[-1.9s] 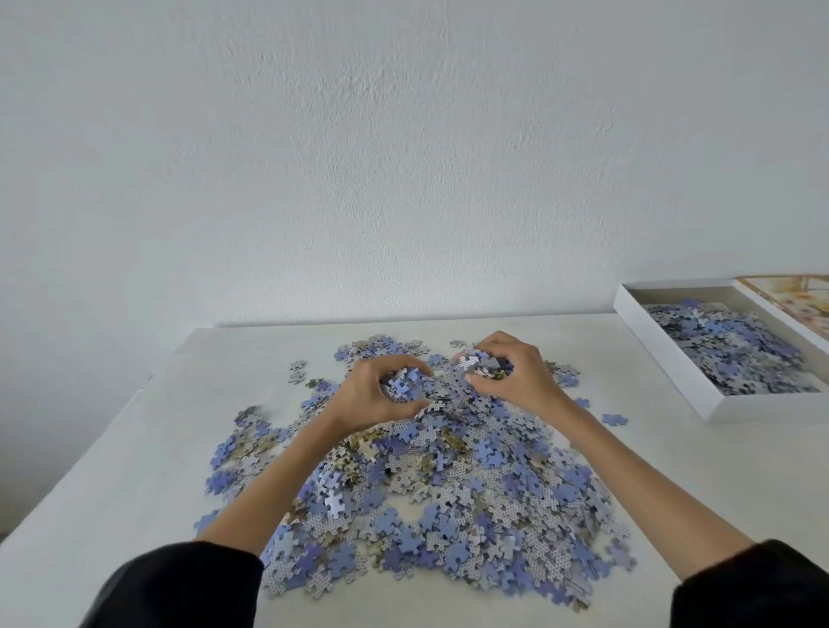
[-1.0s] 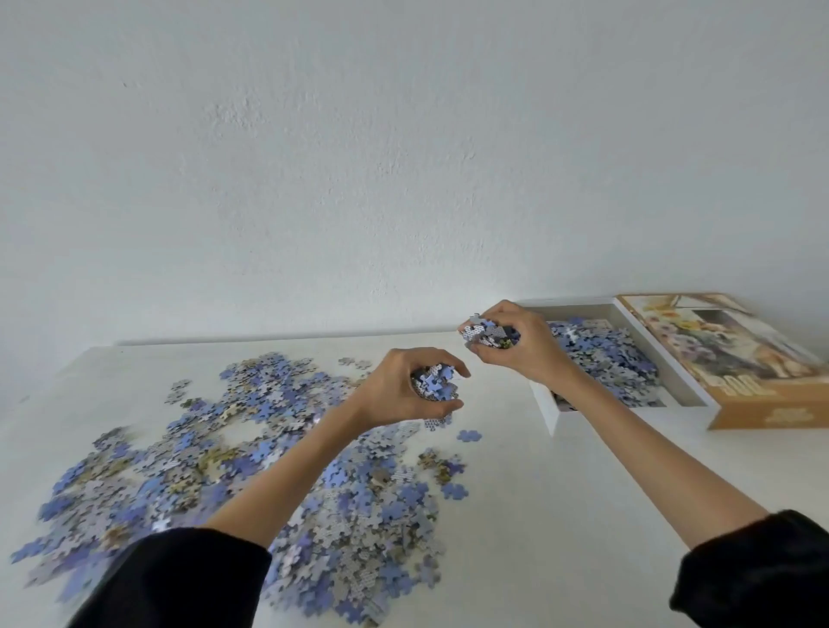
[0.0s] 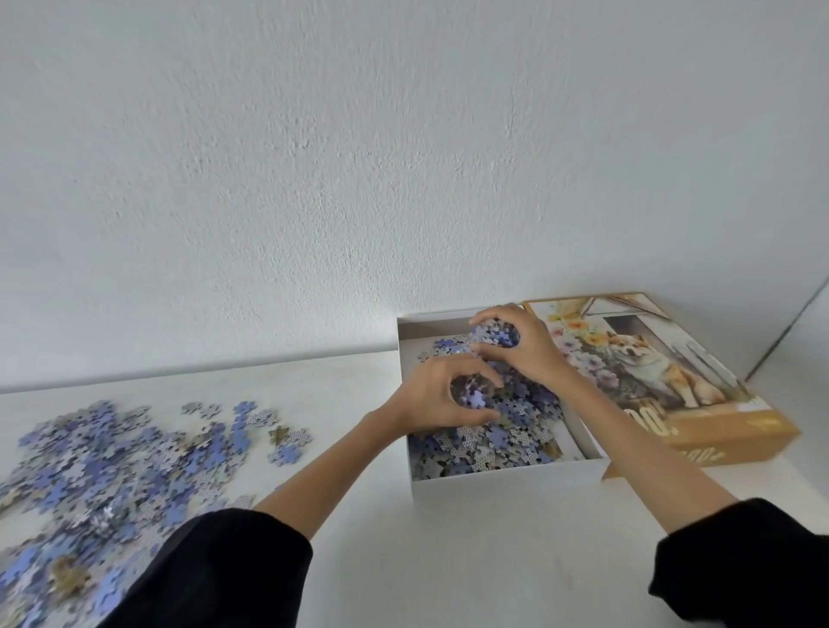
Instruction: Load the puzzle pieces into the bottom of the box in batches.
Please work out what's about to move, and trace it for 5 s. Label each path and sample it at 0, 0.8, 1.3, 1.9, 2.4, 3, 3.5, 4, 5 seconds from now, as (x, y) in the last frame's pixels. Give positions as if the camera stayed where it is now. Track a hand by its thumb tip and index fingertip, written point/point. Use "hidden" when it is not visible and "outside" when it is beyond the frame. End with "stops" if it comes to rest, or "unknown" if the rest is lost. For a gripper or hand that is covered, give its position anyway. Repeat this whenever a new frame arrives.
pile of puzzle pieces: (104, 505) (104, 505) (104, 505) (104, 505) (116, 564) (107, 560) (58, 578) (89, 550) (96, 537)
left hand: (505, 412)/(503, 383) (464, 395)/(464, 396) (184, 461)/(207, 455) outside outside outside outside outside outside
right hand: (469, 344)/(469, 323) (451, 337)/(448, 322) (266, 416)/(258, 399) (74, 556)/(129, 494) (111, 548)/(168, 495) (102, 581)/(163, 533) outside outside/(6, 616) outside

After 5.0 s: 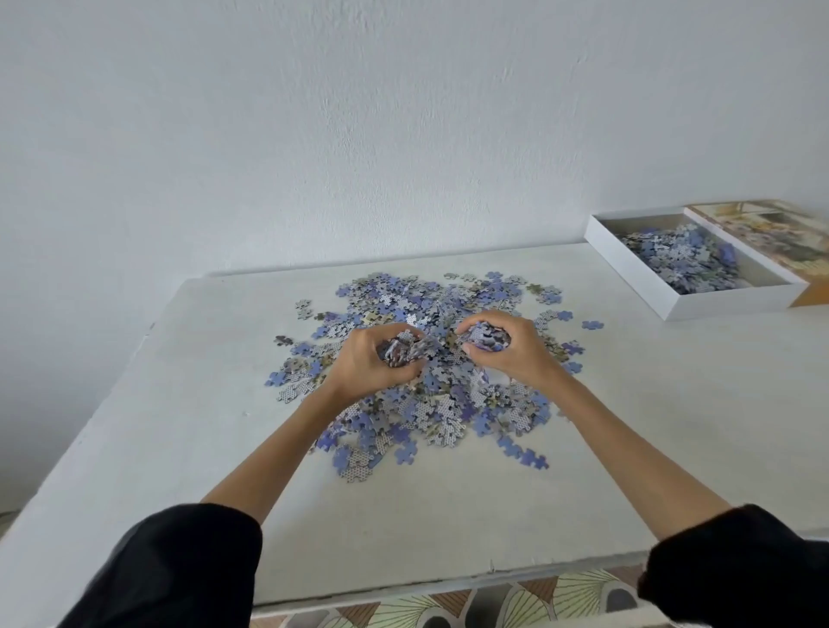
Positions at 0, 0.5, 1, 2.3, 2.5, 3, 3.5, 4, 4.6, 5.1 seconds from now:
pile of puzzle pieces: (427, 375) (427, 375) (427, 375) (427, 375) (427, 375) (427, 375) (427, 375) (427, 375) (427, 374) (421, 359)
handful of puzzle pieces: (402, 348) (431, 330) (521, 270) hidden hidden hidden hidden hidden hidden hidden
handful of puzzle pieces: (486, 337) (508, 311) (596, 247) hidden hidden hidden hidden hidden hidden hidden
left hand: (428, 361)/(429, 343) (454, 337)/(460, 328) (544, 273)/(550, 268) (736, 246)/(716, 256) (745, 236)/(723, 256) (709, 238)/(703, 249) (512, 279)/(504, 284) (434, 386)/(404, 305) (438, 367)/(417, 317) (424, 331)/(430, 306)
right hand: (464, 347)/(457, 332) (485, 321)/(477, 309) (573, 258)/(572, 245) (678, 217)/(668, 219) (681, 214)/(673, 216) (659, 211)/(650, 210) (523, 270)/(514, 257) (456, 294)/(436, 278) (453, 365)/(425, 319) (449, 326)/(437, 299)

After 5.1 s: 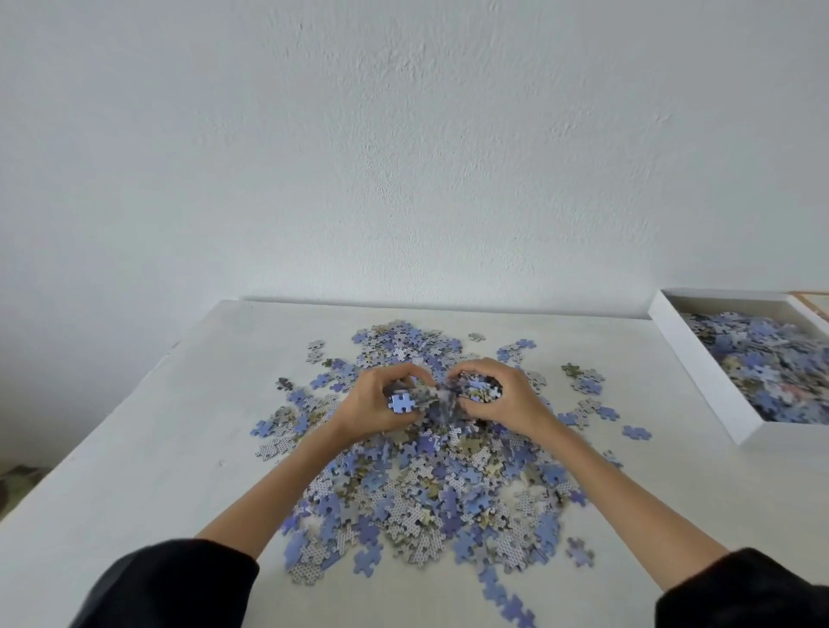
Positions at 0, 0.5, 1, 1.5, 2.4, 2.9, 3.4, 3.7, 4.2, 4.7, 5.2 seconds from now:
handful of puzzle pieces: (405, 396) (403, 389) (415, 382) (535, 366) (796, 371) hidden hidden hidden hidden hidden hidden
handful of puzzle pieces: (477, 387) (487, 367) (506, 358) (624, 339) (800, 318) hidden hidden hidden hidden hidden hidden
left hand: (421, 410)/(435, 381) (424, 402)/(421, 397) (448, 396)/(452, 389) (570, 381)/(573, 376) outside/(827, 375) outside (811, 367)/(814, 367) (660, 384)/(662, 384) (465, 464)/(466, 418) (411, 389)/(403, 348) (317, 349)/(304, 331)
right hand: (455, 404)/(446, 372) (461, 383)/(456, 356) (480, 372)/(471, 344) (595, 355)/(591, 325) (773, 325)/(763, 305) (777, 311)/(766, 299) (737, 299)/(726, 288) (626, 353)/(616, 340) (502, 428)/(496, 398) (509, 395)/(508, 376) (525, 353)/(530, 334)

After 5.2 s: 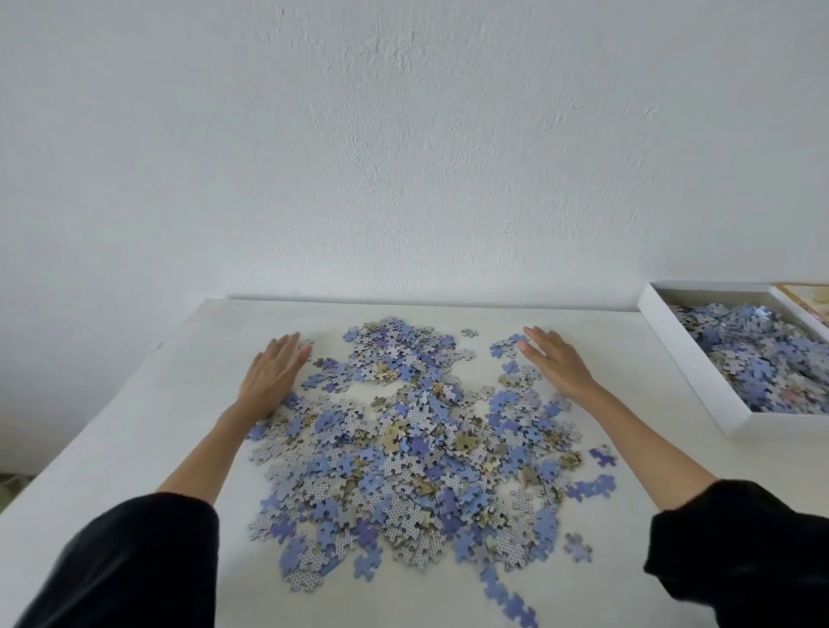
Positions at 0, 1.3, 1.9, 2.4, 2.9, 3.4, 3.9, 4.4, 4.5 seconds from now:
left hand: (309, 349)/(295, 330) (397, 323)/(411, 325) (321, 349)/(342, 350) (276, 378)/(298, 369) (352, 431)/(348, 373) (399, 582)/(412, 451) (406, 556)/(408, 411) (395, 498)/(406, 432) (397, 496)/(402, 439)
right hand: (520, 348)/(523, 329) (444, 350)/(429, 329) (405, 343)/(390, 333) (467, 369)/(456, 351) (461, 426)/(460, 375) outside/(465, 482) (426, 549)/(450, 407) (438, 502)/(434, 438) (440, 497)/(436, 443)

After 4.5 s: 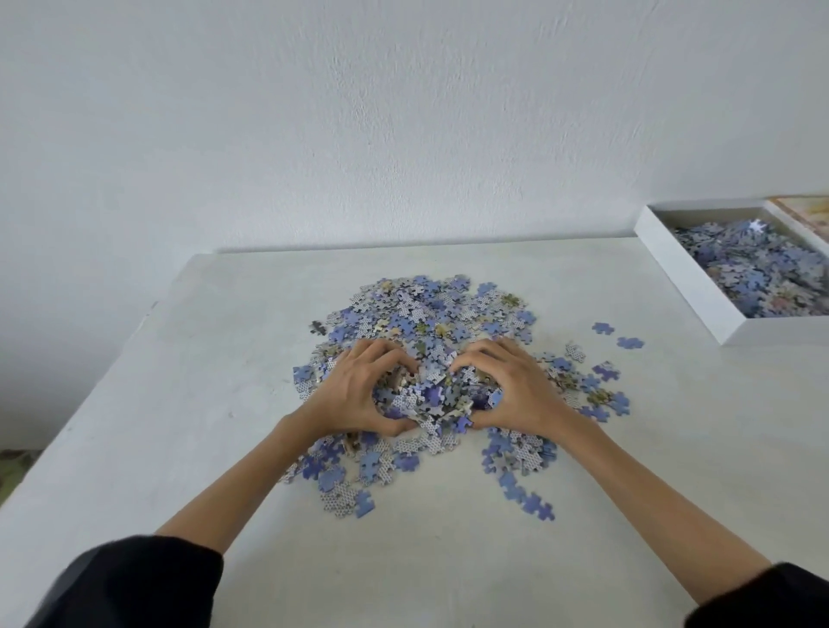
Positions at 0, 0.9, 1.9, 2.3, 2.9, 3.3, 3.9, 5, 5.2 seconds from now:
pile of puzzle pieces: (427, 378) (418, 360) (418, 360) (418, 360) (418, 360) (418, 360) (418, 360) (431, 375) (432, 382)
handful of puzzle pieces: (400, 391) (403, 330) (665, 279) (750, 273) (783, 269) hidden hidden hidden hidden
handful of puzzle pieces: (474, 390) (503, 320) (744, 227) (793, 208) (777, 212) hidden hidden hidden hidden
left hand: (418, 421)/(417, 372) (429, 339)/(440, 331) (684, 287)/(706, 274) (768, 284)/(790, 272) (807, 277)/(809, 262) outside/(809, 271) (785, 263)/(783, 261) (398, 385)/(364, 308) (428, 408)/(403, 303)
right hand: (459, 419)/(450, 372) (481, 340)/(474, 313) (709, 238)/(704, 229) (754, 220)/(749, 213) (750, 218)/(752, 208) (762, 201)/(744, 210) (728, 209)/(722, 193) (481, 371)/(469, 305) (452, 403)/(445, 310)

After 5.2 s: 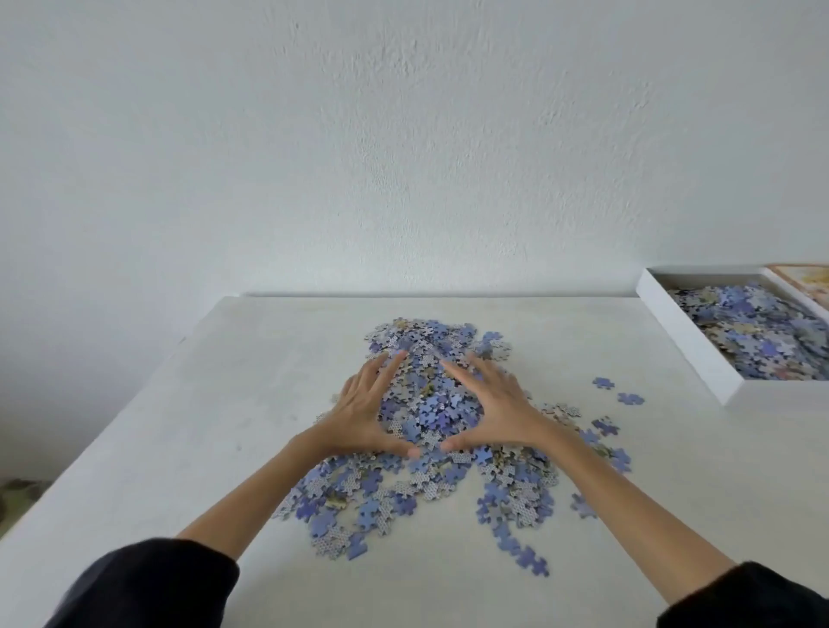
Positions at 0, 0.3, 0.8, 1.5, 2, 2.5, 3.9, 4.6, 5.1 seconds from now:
pile of puzzle pieces: (427, 427) (428, 431) (445, 432) stops
handful of puzzle pieces: hidden (414, 409) (406, 397) (488, 356) (643, 336) (778, 320) hidden hidden hidden
handful of puzzle pieces: hidden (459, 406) (470, 384) (553, 324) (685, 284) (793, 268) hidden hidden hidden
left hand: (420, 451)/(404, 349) (435, 443)/(431, 375) (422, 409)/(418, 401) (514, 363)/(518, 360) (664, 348)/(678, 343) (797, 330)/(810, 324) (658, 338)/(659, 344) (406, 370)/(406, 361) (414, 356)/(388, 301)
right hand: (444, 448)/(443, 358) (438, 428)/(434, 380) (455, 395)/(453, 368) (530, 332)/(532, 320) (662, 290)/(664, 283) (772, 275)/(770, 256) (636, 293)/(629, 290) (450, 364)/(446, 341) (428, 334)/(431, 310)

